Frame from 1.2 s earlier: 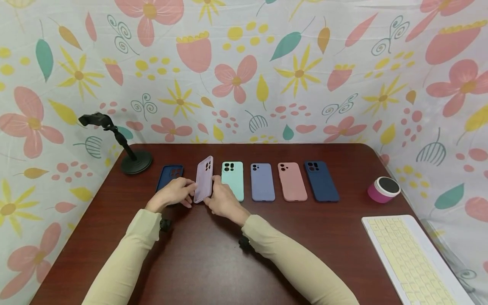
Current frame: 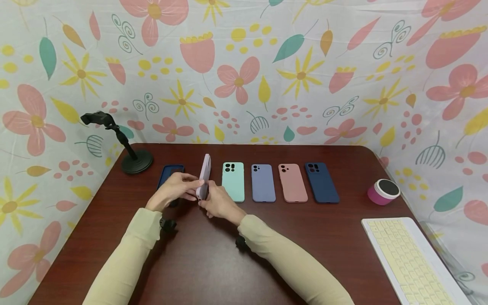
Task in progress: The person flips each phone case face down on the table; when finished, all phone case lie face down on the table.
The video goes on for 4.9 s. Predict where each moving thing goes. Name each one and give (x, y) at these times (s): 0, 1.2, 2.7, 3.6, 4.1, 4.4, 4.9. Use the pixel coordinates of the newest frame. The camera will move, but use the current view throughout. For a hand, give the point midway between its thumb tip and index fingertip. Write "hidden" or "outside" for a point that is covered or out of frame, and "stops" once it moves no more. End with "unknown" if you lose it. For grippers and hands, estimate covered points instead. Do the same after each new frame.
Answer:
left hand: (209, 181) (199, 185) (170, 187) (167, 193) (170, 191) (171, 186) (175, 184)
right hand: (210, 191) (214, 199) (189, 197) (181, 199) (185, 194) (183, 192) (179, 190)

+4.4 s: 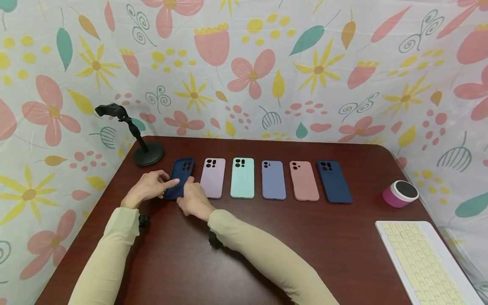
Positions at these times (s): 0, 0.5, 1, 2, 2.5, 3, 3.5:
right hand: (193, 187) (190, 185) (189, 184) (184, 194) (184, 194) (190, 190) (191, 191)

